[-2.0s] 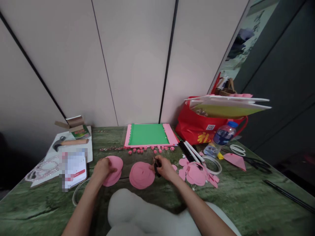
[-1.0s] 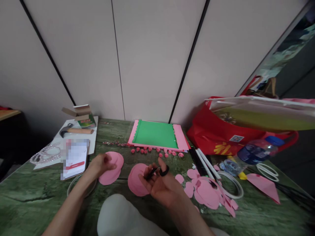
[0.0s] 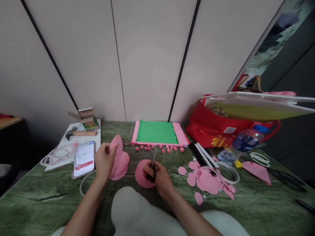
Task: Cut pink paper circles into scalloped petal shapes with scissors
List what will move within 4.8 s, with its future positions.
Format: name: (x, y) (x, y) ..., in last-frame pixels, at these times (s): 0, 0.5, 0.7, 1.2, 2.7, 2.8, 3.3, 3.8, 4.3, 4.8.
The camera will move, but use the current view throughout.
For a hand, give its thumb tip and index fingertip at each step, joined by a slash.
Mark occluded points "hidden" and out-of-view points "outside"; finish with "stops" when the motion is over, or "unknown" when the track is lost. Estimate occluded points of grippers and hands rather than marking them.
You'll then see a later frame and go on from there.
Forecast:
black-handled scissors: (154, 167) (165, 162) (167, 162) (155, 175) (155, 173) (155, 172) (153, 173) (154, 172) (155, 176) (158, 180)
pink paper circle: (116, 146) (149, 157) (148, 158) (140, 149) (142, 154) (142, 153) (140, 155) (141, 155) stops
left hand: (118, 145)/(115, 151) (150, 163)/(147, 168) (150, 163)/(148, 169) (146, 156)/(147, 163) (148, 161)/(144, 171) (148, 160)/(144, 172) (147, 161)/(145, 167) (147, 160)/(145, 166) (149, 163)/(146, 165) (150, 166)/(147, 165)
right hand: (144, 165)/(148, 165) (155, 162)/(160, 159) (156, 161)/(162, 157) (144, 183)/(148, 174) (145, 175)/(148, 174) (145, 175)/(148, 174) (145, 175)/(147, 175) (146, 174)/(148, 175) (143, 182)/(150, 170) (148, 187)/(151, 176)

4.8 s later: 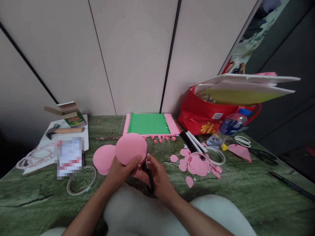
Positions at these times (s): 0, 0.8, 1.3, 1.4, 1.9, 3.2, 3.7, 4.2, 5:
left hand: (139, 157)/(137, 157) (139, 157)/(136, 166) (140, 156)/(136, 169) (141, 158)/(136, 169) (141, 158)/(137, 169) (141, 157)/(135, 171) (141, 158)/(135, 171) stops
right hand: (136, 178)/(141, 167) (135, 174)/(141, 170) (134, 172)/(140, 170) (134, 174)/(140, 167) (134, 175)/(140, 167) (134, 174)/(141, 166) (135, 172)/(142, 166) stops

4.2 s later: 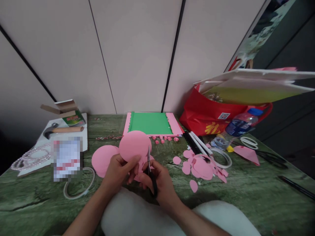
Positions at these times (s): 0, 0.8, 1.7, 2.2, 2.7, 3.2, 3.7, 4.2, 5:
left hand: (141, 156)/(136, 175) (142, 160)/(135, 173) (141, 160)/(133, 175) (142, 160)/(133, 171) (141, 159)/(132, 169) (138, 155)/(133, 169) (142, 160)/(133, 171) (140, 159)/(131, 171) (141, 159)/(131, 173)
right hand: (136, 176)/(144, 172) (137, 177)/(146, 168) (137, 176)/(146, 164) (137, 176)/(147, 163) (136, 176)/(147, 166) stops

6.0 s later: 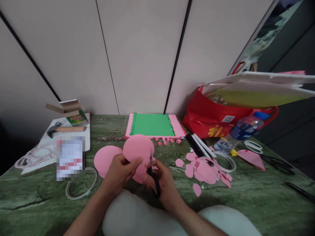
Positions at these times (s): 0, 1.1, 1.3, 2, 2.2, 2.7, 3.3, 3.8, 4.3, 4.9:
left hand: (143, 159)/(132, 172) (145, 161)/(135, 173) (145, 161)/(135, 173) (145, 159)/(136, 171) (146, 161)/(137, 172) (145, 162)/(136, 172) (146, 159)/(137, 171) (145, 160)/(136, 171) (142, 154)/(137, 162) (145, 159)/(140, 170)
right hand: (138, 178)/(147, 170) (137, 180)/(148, 168) (138, 179)/(148, 170) (137, 180)/(147, 171) (137, 180)/(148, 167) (138, 180)/(148, 169) (137, 177)/(147, 166) (138, 177)/(149, 163) (136, 175)/(148, 166) (135, 177)/(147, 167)

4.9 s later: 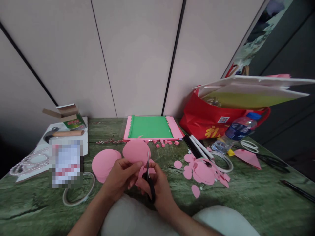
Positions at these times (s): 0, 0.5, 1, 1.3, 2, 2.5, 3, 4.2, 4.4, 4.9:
right hand: (134, 180)/(145, 170) (134, 183)/(146, 168) (137, 181)/(149, 166) (136, 183)/(147, 168) (136, 184)/(146, 169) (136, 184)/(147, 166) (135, 183)/(147, 167) (137, 180)/(147, 171) (133, 186)/(144, 173) (135, 187)/(145, 169)

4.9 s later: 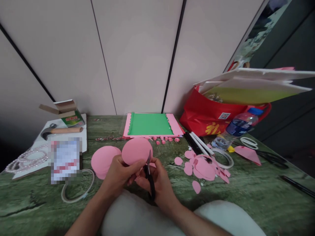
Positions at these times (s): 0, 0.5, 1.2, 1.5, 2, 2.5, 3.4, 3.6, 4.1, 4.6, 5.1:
left hand: (145, 162)/(139, 174) (145, 161)/(138, 174) (143, 157)/(138, 168) (145, 160)/(136, 171) (145, 160)/(136, 171) (144, 159)/(135, 169) (142, 156)/(134, 171) (141, 156)/(133, 171) (140, 153)/(135, 165) (142, 156)/(134, 167) (142, 157)/(135, 167)

